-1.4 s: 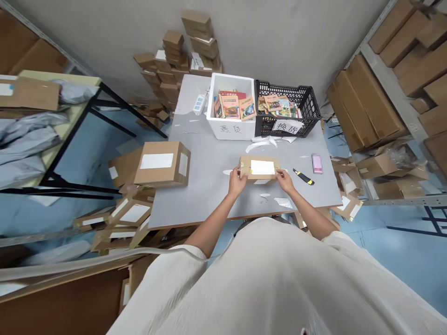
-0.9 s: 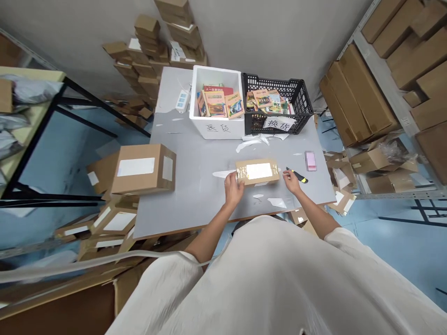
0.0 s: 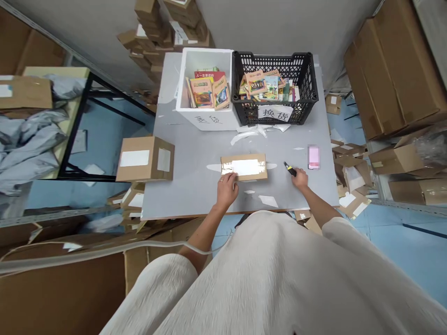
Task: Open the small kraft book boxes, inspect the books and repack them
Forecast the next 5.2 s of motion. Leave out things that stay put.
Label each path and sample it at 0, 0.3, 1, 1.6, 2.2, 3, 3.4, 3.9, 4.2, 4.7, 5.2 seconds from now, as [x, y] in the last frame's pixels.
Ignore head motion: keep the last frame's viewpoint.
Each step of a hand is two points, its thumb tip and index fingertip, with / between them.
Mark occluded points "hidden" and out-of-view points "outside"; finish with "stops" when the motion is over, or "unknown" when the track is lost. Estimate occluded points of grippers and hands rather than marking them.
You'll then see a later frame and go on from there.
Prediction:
black and yellow utility knife: [291, 169] [289, 166] [239, 170] [237, 170] [242, 169] [267, 166] [283, 166] [285, 173] [285, 171] [277, 165] [278, 171]
left hand: [235, 184]/[238, 173] [236, 184]/[239, 173] [238, 189]/[245, 177] [239, 188]/[247, 177] [238, 189]/[245, 177] [238, 187]/[243, 174] [238, 185]/[242, 173] [258, 177]/[258, 165] [258, 179]/[259, 168] stops
right hand: [294, 176]/[293, 171] [292, 167]/[289, 166] [245, 170]/[244, 167] [242, 170]/[243, 167] [248, 169]/[248, 168] [273, 166]/[273, 167] [288, 166]/[288, 167] [289, 174]/[285, 173] [289, 174]/[286, 171] [281, 165]/[278, 165] [282, 171]/[281, 174]

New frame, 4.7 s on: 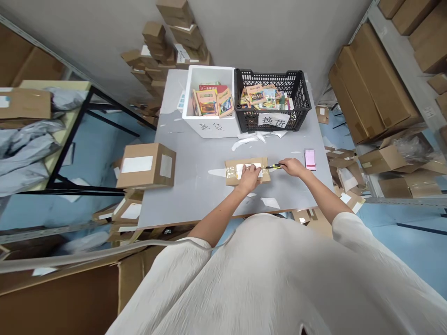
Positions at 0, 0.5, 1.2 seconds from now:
right hand: [280, 166]/[278, 166] [282, 172]/[281, 175] [285, 172]/[285, 174]

